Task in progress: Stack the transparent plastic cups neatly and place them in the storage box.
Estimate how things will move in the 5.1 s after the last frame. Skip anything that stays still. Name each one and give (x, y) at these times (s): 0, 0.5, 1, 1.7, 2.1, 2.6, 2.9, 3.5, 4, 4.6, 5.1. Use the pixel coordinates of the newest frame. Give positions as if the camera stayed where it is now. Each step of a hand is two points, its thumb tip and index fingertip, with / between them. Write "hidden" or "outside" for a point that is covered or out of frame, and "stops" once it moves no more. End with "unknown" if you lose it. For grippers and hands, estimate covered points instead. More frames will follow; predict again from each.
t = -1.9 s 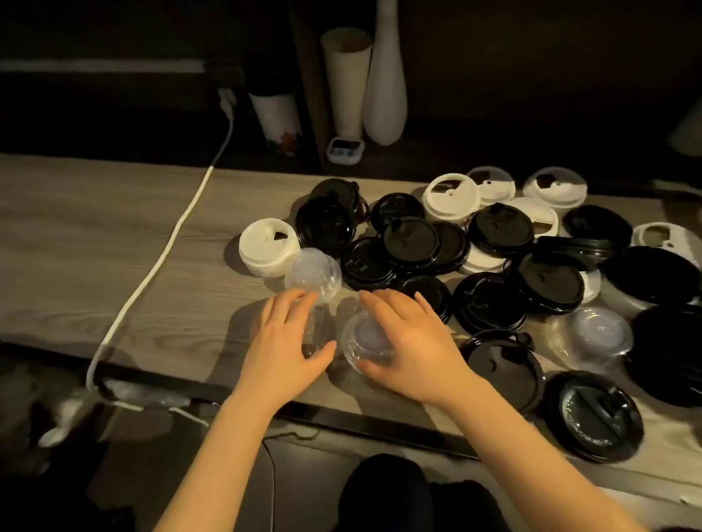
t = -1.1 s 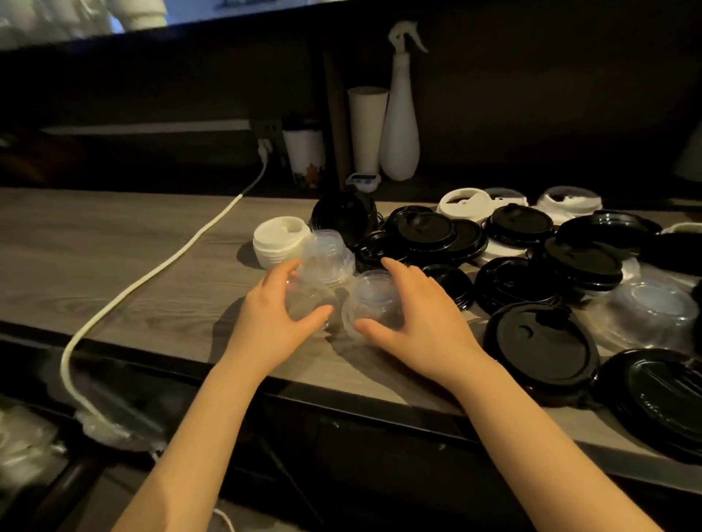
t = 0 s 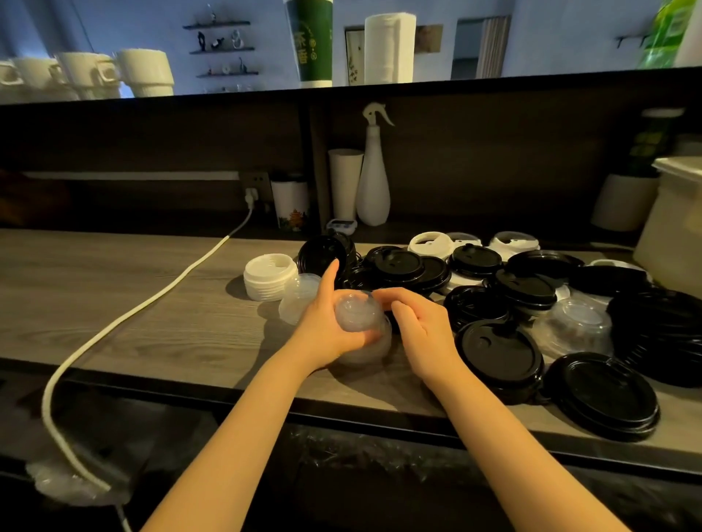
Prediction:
transparent plastic cup: (360, 317) (350, 325) (346, 324) (346, 324) hidden hidden hidden hidden hidden hidden hidden
stack of transparent plastic cups: (363, 339) (353, 345) (348, 338) (346, 337) (354, 343) (356, 345) (353, 339) (364, 320) (501, 254) (470, 257) (413, 292)
transparent plastic cup: (301, 297) (301, 297) (307, 298) (337, 269) (351, 302) (355, 314) (353, 311) hidden hidden hidden hidden
transparent plastic cup: (574, 327) (574, 327) (574, 327) (574, 327) (574, 327) (574, 327) (574, 327) (574, 327) (573, 324) (569, 310) (504, 247)
left hand: (380, 335)/(335, 257) (352, 337)/(341, 293) (309, 299)/(278, 277) (343, 282)/(327, 251) (357, 313)/(345, 279) (360, 335)/(354, 292) (359, 332)/(350, 290) (381, 324)/(356, 282) (520, 258)/(488, 218) (489, 262)/(456, 223) (432, 303)/(398, 261)
right hand: (396, 304)/(367, 294) (362, 315)/(357, 306) (348, 327)/(354, 302) (362, 331)/(361, 280) (374, 297)/(359, 263) (372, 323)/(359, 285) (368, 319)/(356, 284) (438, 298)/(429, 261) (570, 318)/(577, 285) (562, 319)/(560, 279) (497, 248)/(497, 210)

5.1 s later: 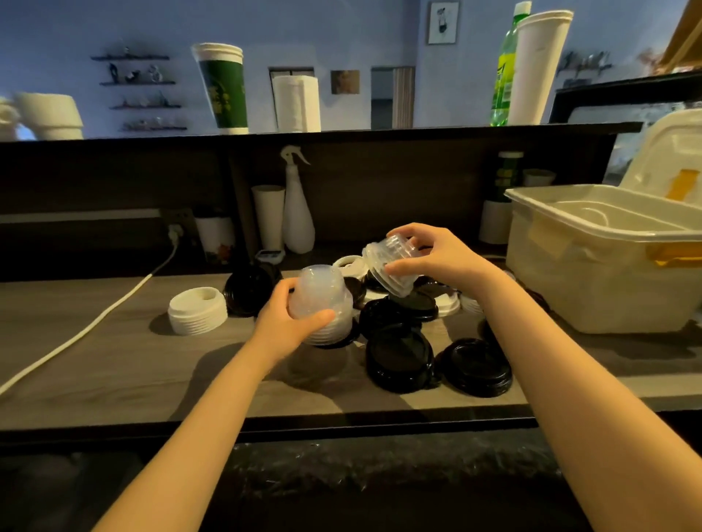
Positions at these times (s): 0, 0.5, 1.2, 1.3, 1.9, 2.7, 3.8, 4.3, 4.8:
stack of transparent plastic cups: (322, 308) (284, 347) (279, 329) (281, 328) (287, 322) (301, 323) (517, 155) (579, 148) (579, 195)
transparent plastic cup: (392, 264) (300, 303) (300, 295) (300, 300) hidden hidden hidden hidden hidden
left hand: (335, 315)/(310, 283) (295, 351)/(279, 298) (249, 293)/(276, 290) (250, 291)/(277, 290) (252, 287)/(269, 278) (277, 301)/(294, 301) (485, 136)/(488, 159) (554, 140)/(555, 166) (557, 192)/(562, 208)
right hand: (382, 266)/(383, 235) (292, 304)/(286, 273) (293, 299)/(294, 260) (288, 307)/(291, 259) (286, 307)/(294, 249) (286, 324)/(300, 255) (516, 160)/(537, 118) (574, 157)/(590, 133) (576, 203)/(589, 189)

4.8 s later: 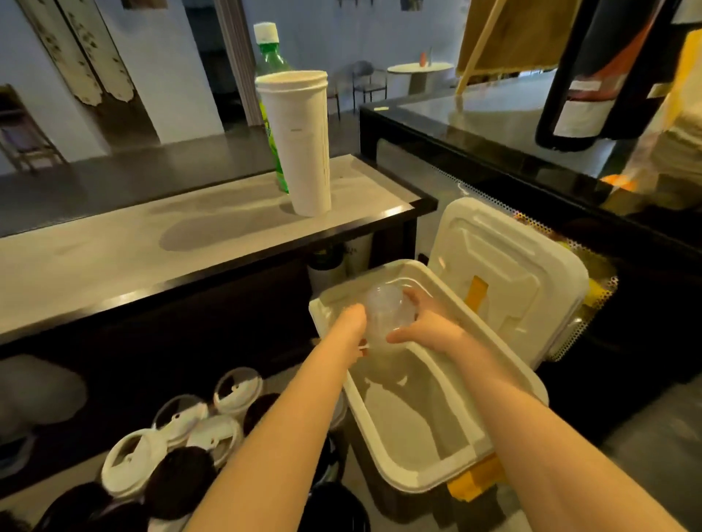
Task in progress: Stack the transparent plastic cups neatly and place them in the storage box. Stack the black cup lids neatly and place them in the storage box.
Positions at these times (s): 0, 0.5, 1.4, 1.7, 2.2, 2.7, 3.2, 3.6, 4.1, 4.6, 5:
stack of transparent plastic cups: (387, 316) (389, 338) (399, 336) (393, 343) (393, 343) hidden hidden hidden hidden hidden hidden
left hand: (366, 307)/(376, 319) (381, 324)/(373, 338) (382, 314)/(371, 322) (346, 285)/(337, 281) (122, 475)/(120, 457) outside outside outside outside outside outside
right hand: (383, 336)/(399, 292) (389, 359)/(398, 323) (408, 331)/(416, 315) (386, 311)/(391, 290) (194, 450)/(207, 398) outside/(143, 530) outside outside outside outside outside

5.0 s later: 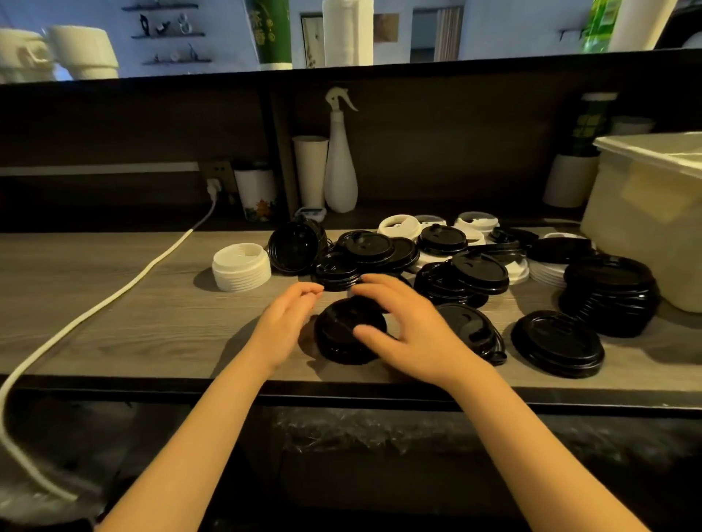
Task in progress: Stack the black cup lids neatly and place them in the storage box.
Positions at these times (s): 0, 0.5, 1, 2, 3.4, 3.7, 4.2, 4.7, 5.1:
black cup lid: (349, 328) (353, 335) (324, 343) hidden hidden hidden hidden hidden hidden
black cup lid: (468, 332) (452, 336) (349, 321) (367, 321) hidden hidden hidden hidden hidden
black cup lid: (479, 272) (479, 272) (479, 272) (479, 272) (382, 296) (371, 310) hidden hidden hidden
black cup lid: (365, 246) (365, 246) (365, 246) (365, 246) (327, 233) (321, 258) (373, 303) stops
left hand: (316, 291)/(328, 287) (369, 357)/(353, 296) (346, 370)/(318, 281) (376, 352)/(350, 299) (347, 241)/(317, 206) (338, 267)/(310, 228) (390, 325)/(375, 264) (386, 323)/(372, 268) (383, 325)/(364, 273)
right hand: (352, 327)/(348, 283) (420, 346)/(430, 296) (332, 339)/(341, 300) (389, 299)/(378, 279) (374, 315)/(371, 274) (363, 331)/(355, 291) (429, 293)/(412, 259) (415, 287)/(405, 271) (387, 294)/(377, 285)

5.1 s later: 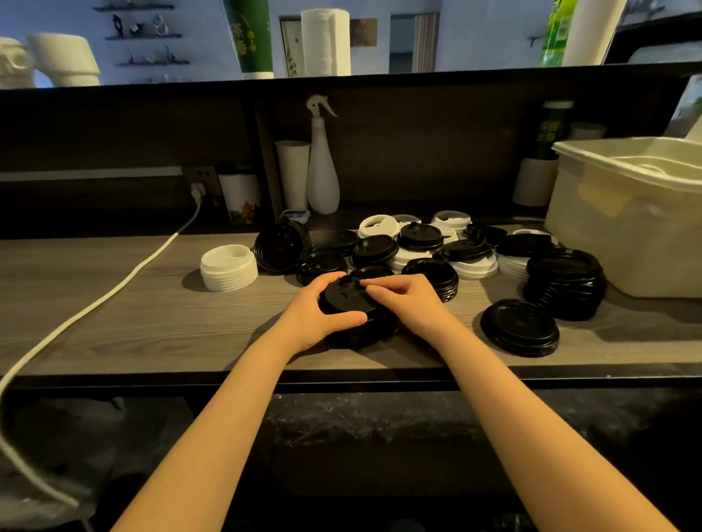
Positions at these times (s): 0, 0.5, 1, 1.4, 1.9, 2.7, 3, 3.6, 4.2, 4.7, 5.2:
black cup lid: (374, 249) (374, 249) (382, 243) (378, 232) (350, 206) (363, 287) (363, 298) hidden hidden hidden hidden
black cup lid: (420, 237) (420, 237) (415, 233) (422, 219) (417, 221) (408, 263) (397, 267) (345, 293) stops
left hand: (364, 316)/(346, 269) (354, 242)/(344, 228) (394, 252)/(375, 234) (393, 242)/(374, 220) (367, 218)/(346, 181) (376, 312)/(364, 264) (381, 324)/(361, 261) (315, 272)/(342, 276) (323, 274)/(338, 285) (324, 264)/(326, 261) (379, 234)/(374, 230)
right hand: (367, 287)/(358, 280) (403, 232)/(399, 228) (401, 237)/(411, 219) (407, 224)/(423, 197) (402, 227)/(419, 194) (394, 263)/(404, 232) (384, 269)/(395, 236) (332, 311)/(329, 280) (366, 274)/(352, 265) (368, 259)/(363, 248) (451, 239)/(456, 236)

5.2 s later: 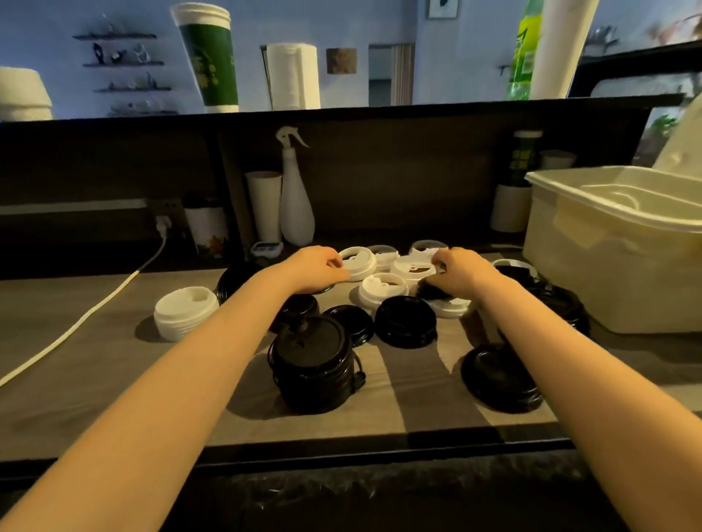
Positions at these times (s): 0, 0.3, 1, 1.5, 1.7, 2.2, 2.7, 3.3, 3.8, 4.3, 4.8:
black cup lid: (437, 289) (437, 282) (403, 258) (255, 227) (198, 235) (191, 240) (210, 246) (226, 293) (246, 296) (264, 284) (309, 312)
black cup lid: (237, 283) (237, 283) (237, 283) (237, 283) (237, 283) (238, 283) (283, 239) (312, 300) (301, 335) (306, 333) hidden
left hand: (350, 274)/(346, 268) (359, 292)/(352, 279) (368, 246)/(369, 256) (243, 222)/(246, 215) (187, 234)/(175, 230) (181, 245)/(167, 242) (198, 254)/(190, 250) (221, 306)/(216, 305) (241, 306)/(238, 307) (241, 277)/(245, 284) (292, 287)/(292, 306)
right hand: (428, 276)/(432, 271) (416, 296)/(434, 281) (389, 287)/(398, 218) (331, 251)/(328, 225) (311, 262)/(308, 250) (249, 273)/(260, 267) (291, 223)/(298, 216) (329, 309)/(308, 276) (305, 378)/(295, 329) (316, 353)/(308, 308) (315, 352)/(318, 276)

